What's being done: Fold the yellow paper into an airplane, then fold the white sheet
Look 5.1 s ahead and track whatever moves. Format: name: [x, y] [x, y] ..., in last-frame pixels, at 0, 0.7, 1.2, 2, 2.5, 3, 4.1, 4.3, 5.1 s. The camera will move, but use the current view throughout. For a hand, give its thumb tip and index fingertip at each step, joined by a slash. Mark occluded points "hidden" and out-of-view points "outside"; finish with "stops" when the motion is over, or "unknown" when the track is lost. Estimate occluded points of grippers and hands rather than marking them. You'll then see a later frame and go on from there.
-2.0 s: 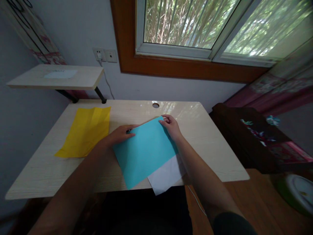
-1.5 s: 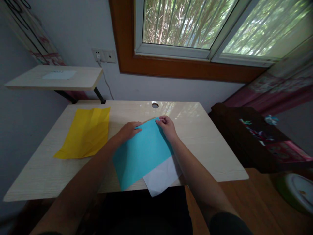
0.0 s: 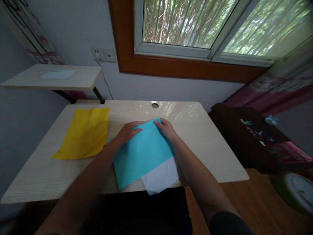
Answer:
turquoise paper sheet: [140, 151] [145, 150] [145, 149] [143, 150] [142, 150] [142, 148] [142, 148] [142, 149] [138, 142]
creased white paper sheet: [160, 174] [163, 172] [163, 172] [161, 173] [159, 173] [160, 169] [160, 169] [160, 170] [158, 159]
left hand: [142, 129]/[144, 123] [135, 133]/[136, 127] [133, 132]/[135, 127] [136, 130]/[139, 125] [138, 130]/[140, 127] [137, 127]/[138, 126] [138, 126]/[142, 121] [139, 125]/[141, 124] [131, 121]/[132, 122]
right hand: [155, 122]/[155, 125] [161, 121]/[162, 125] [162, 121]/[163, 125] [159, 121]/[159, 125] [159, 122]/[158, 125] [157, 125]/[154, 126] [157, 128]/[154, 124] [156, 129]/[154, 124] [165, 136]/[160, 134]

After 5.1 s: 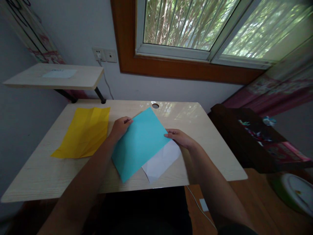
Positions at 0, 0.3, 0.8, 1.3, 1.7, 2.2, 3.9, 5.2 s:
turquoise paper sheet: [139, 142] [139, 142] [138, 143] [138, 143] [138, 144] [139, 143] [89, 131] [108, 124]
creased white paper sheet: [159, 158] [160, 157] [160, 157] [160, 155] [160, 155] [162, 155] [152, 135] [83, 133]
left hand: [132, 121]/[133, 121] [131, 121]/[132, 122] [131, 122]/[131, 123] [131, 122]/[130, 123] [131, 123]/[131, 123] [132, 124]/[131, 123] [77, 124]/[74, 125] [81, 115]/[74, 107]
right hand: [165, 136]/[161, 134] [164, 134]/[161, 128] [166, 133]/[162, 128] [167, 133]/[163, 127] [168, 132]/[163, 128] [167, 133]/[164, 129] [171, 129]/[169, 126] [144, 144]/[142, 143]

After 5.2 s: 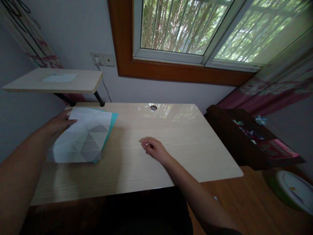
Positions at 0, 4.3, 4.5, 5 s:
left hand: [81, 118]/[73, 110] [122, 164]/[128, 144] [137, 157]/[139, 140] [137, 155]/[137, 139]
right hand: [143, 145]/[142, 144] [162, 154]/[160, 137] [152, 158]/[149, 140] [140, 158]/[139, 139]

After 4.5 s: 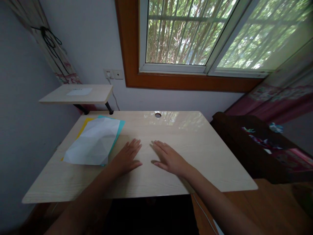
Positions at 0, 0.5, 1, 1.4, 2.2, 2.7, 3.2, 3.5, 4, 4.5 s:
right hand: [156, 164]/[153, 145] [144, 164]/[143, 145] unknown

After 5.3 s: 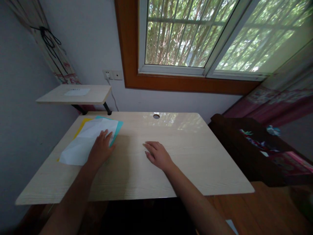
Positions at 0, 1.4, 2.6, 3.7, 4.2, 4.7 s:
creased white paper sheet: [89, 141] [117, 128] [144, 134] [144, 132] [144, 133] [143, 136]
left hand: [114, 143]/[113, 133] [110, 139]/[110, 138] [132, 136]/[131, 130] stops
right hand: [148, 153]/[144, 145] [148, 151]/[145, 143] [157, 133]/[164, 123] [159, 131]/[164, 122] stops

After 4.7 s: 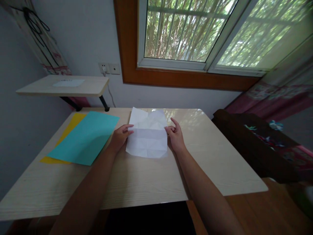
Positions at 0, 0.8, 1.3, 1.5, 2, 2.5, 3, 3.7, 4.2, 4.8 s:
left hand: [133, 131]/[133, 126] [133, 132]/[133, 130] [133, 130]/[133, 129] [133, 129]/[133, 130] [132, 130]/[131, 126] [130, 128]/[130, 127] [136, 134]/[138, 133] [137, 133]/[138, 132] [135, 130]/[127, 119] [135, 131]/[134, 125]
right hand: [166, 128]/[171, 119] [166, 129]/[164, 126] [165, 128]/[164, 127] [165, 128]/[163, 127] [165, 127]/[164, 126] [164, 128]/[162, 126] [151, 139]/[151, 131] [152, 137]/[150, 135] [160, 131]/[156, 131] [157, 132]/[155, 134]

